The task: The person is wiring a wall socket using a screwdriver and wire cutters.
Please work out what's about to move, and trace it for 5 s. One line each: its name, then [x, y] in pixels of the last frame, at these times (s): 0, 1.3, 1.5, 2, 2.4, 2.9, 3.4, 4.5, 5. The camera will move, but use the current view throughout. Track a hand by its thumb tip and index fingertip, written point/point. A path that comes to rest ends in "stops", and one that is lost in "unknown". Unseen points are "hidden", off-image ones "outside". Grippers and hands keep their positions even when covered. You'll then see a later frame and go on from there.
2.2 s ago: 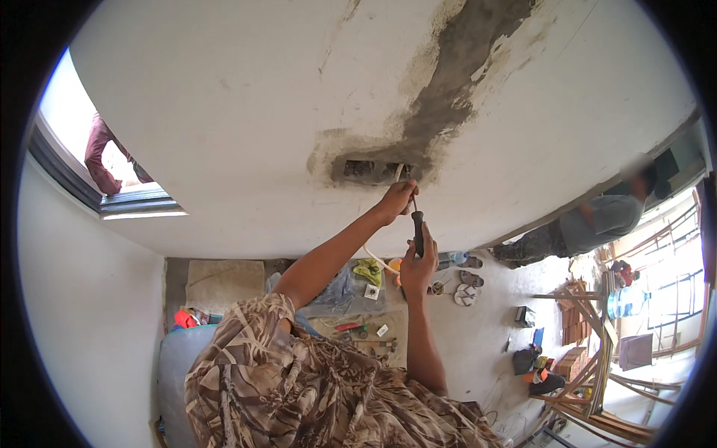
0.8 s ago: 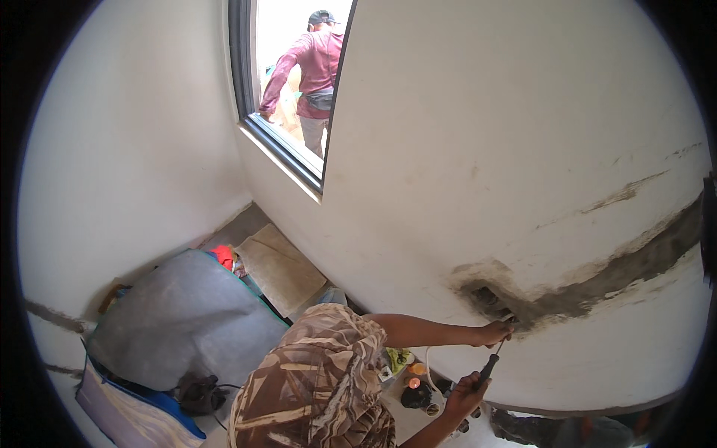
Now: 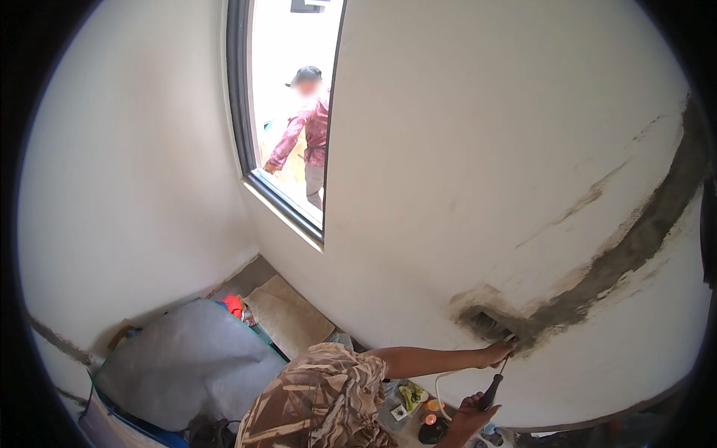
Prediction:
left hand: [513, 341]/[506, 354] [508, 335]/[503, 346] [509, 337]/[503, 348] [505, 370]/[493, 377] [504, 364]/[500, 373] [505, 387]/[490, 389] [505, 387]/[492, 389] [505, 372]/[492, 373] [505, 375]/[490, 375]
right hand: [496, 400]/[492, 391] [495, 389]/[499, 387] [497, 390]/[505, 387] [480, 392]/[488, 389] [491, 397]/[503, 397] [494, 402]/[503, 401] [481, 399]/[496, 399] [488, 397]/[495, 393] [480, 392]/[490, 389]

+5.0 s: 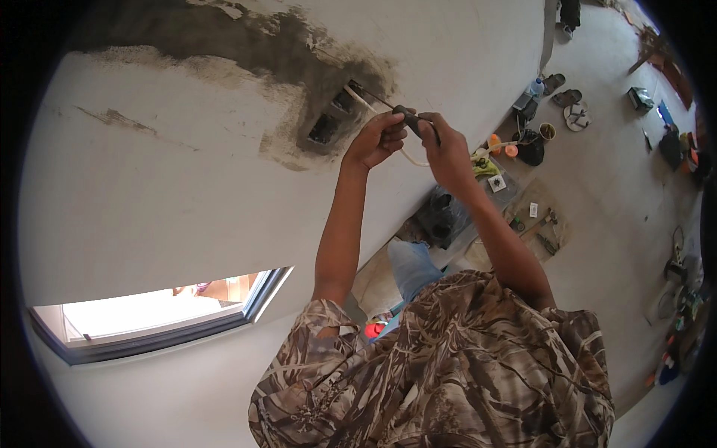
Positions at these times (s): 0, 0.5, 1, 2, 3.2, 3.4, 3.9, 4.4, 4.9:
black-handled screwdriver: [403, 114] [405, 117] [402, 113] [402, 106] [515, 203] [522, 224] [525, 199] [531, 204] [479, 141]
left hand: [399, 100]/[397, 120] [396, 101]/[399, 121] [395, 103]/[395, 122] [395, 103]/[400, 123] [365, 85]/[366, 91] [362, 88]/[364, 95] [361, 86]/[365, 92] [366, 82]/[368, 84] [358, 87]/[362, 89]
right hand: [419, 137]/[420, 120] [416, 135]/[416, 118] [418, 125]/[417, 113] [416, 118]/[415, 106] [523, 216]/[522, 210] [527, 232]/[525, 226] [534, 213]/[533, 207] [541, 218]/[540, 212] [500, 150]/[493, 146]

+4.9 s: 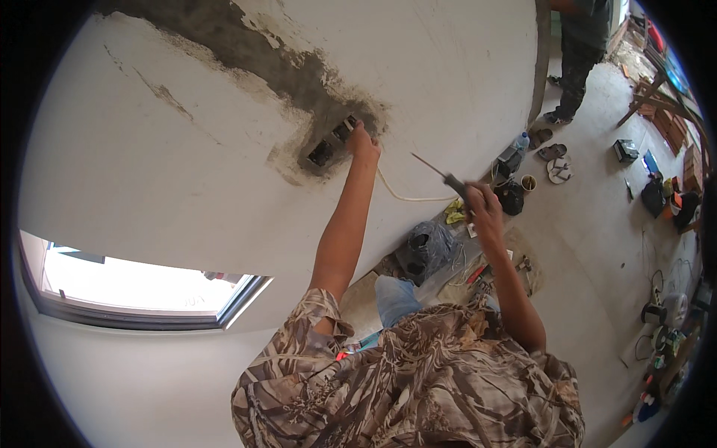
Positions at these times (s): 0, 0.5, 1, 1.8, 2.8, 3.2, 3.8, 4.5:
black-handled screwdriver: [454, 183] [361, 139] [373, 130] [431, 155] [438, 208] [433, 203] [380, 151] [379, 139]
white electrical cable: [395, 196] [395, 196] [395, 196] [395, 196] [395, 196] [395, 196] [379, 195] [340, 157]
left hand: [356, 124]/[359, 126] [352, 127]/[357, 126] [349, 124]/[354, 123] [356, 121]/[360, 124] [351, 126]/[361, 125] [354, 126]/[362, 126] [372, 184]/[382, 181] [342, 240]/[353, 255]
right hand: [471, 191]/[466, 187] [358, 148]/[364, 133] [373, 135]/[376, 126] [440, 166]/[439, 161] [455, 220]/[447, 208] [449, 214]/[447, 203] [389, 162]/[386, 147] [387, 147]/[384, 138]

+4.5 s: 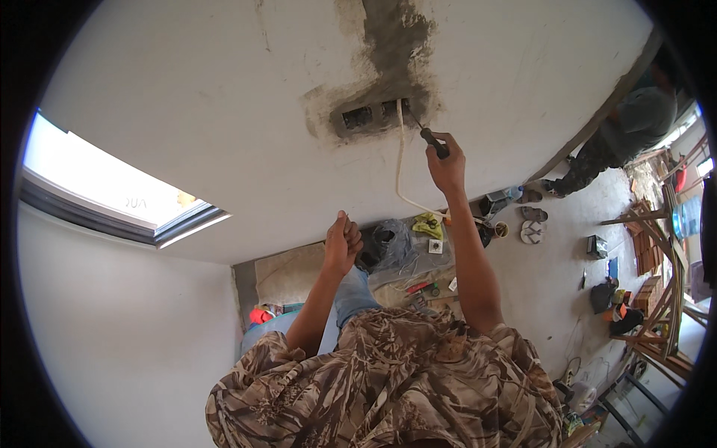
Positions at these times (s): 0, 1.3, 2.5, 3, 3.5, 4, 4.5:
black-handled screwdriver: [428, 136] [410, 148] [389, 148] [385, 143] [376, 150] [376, 147] [386, 138]
left hand: [342, 211]/[346, 231] [371, 248]/[380, 238] [373, 253]/[372, 246] [359, 251]/[357, 251] [366, 251]/[359, 255] [360, 256]/[355, 259] [362, 255]/[362, 256]
right hand: [432, 148]/[432, 137] [409, 161]/[414, 150] [388, 158]/[394, 147] [387, 153]/[391, 145] [379, 161]/[383, 150] [381, 158]/[382, 148] [395, 147]/[392, 140]

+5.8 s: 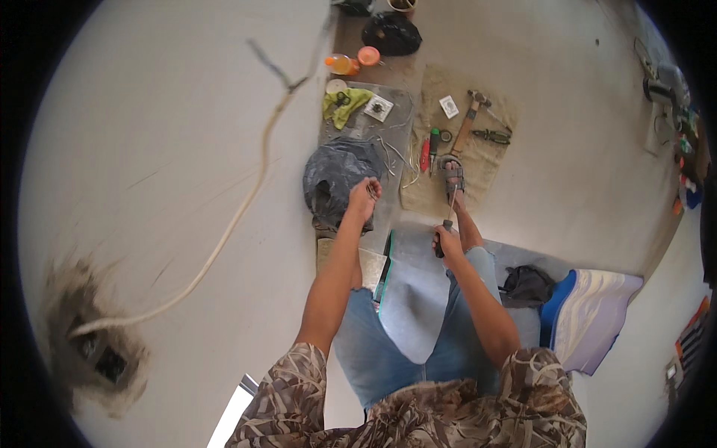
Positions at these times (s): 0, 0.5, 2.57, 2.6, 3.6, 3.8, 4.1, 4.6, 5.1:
black-handled screwdriver: [446, 227] [448, 219] [435, 169] stops
white electrical cable: [230, 233] [230, 233] [230, 233] [230, 233] [239, 246] [254, 194] [219, 206] [246, 237] [231, 191]
red utility knife: [425, 155] [425, 155] [417, 158] [420, 158] [327, 167] [366, 210] [369, 195] [377, 236] [451, 121]
left hand: [366, 178]/[373, 179] [369, 139]/[370, 139] [405, 241]/[408, 244] [403, 242]/[406, 244] [213, 271]/[234, 255] [217, 242]/[240, 227] [157, 285]/[175, 253] [125, 300]/[135, 281] [113, 282]/[128, 276]
right hand: [435, 226]/[437, 231] [436, 219]/[438, 225] [420, 153]/[426, 148] [420, 153]/[427, 148] [319, 177]/[324, 168] [349, 207]/[359, 209] [348, 199]/[359, 202] [359, 244]/[368, 245] [429, 128]/[451, 135]

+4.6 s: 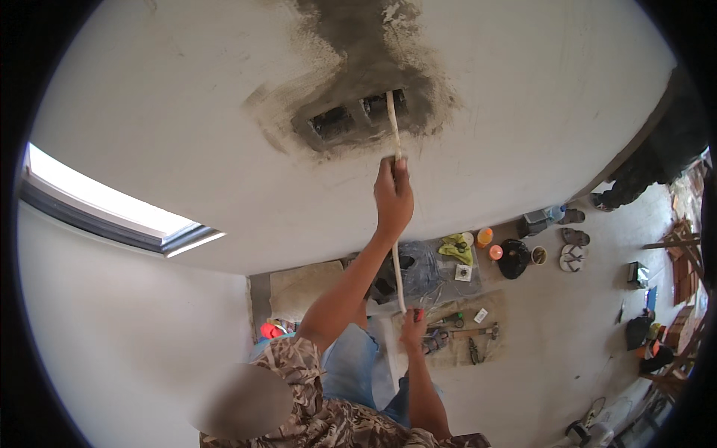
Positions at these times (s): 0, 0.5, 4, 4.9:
white electrical cable: [395, 230] [442, 222] [364, 268] [427, 199]
red utility knife: [419, 316] [519, 322] hidden [437, 378]
left hand: [403, 161]/[408, 167] [408, 143]/[418, 166] unknown
right hand: [410, 308]/[408, 313] [514, 315]/[514, 324] unknown

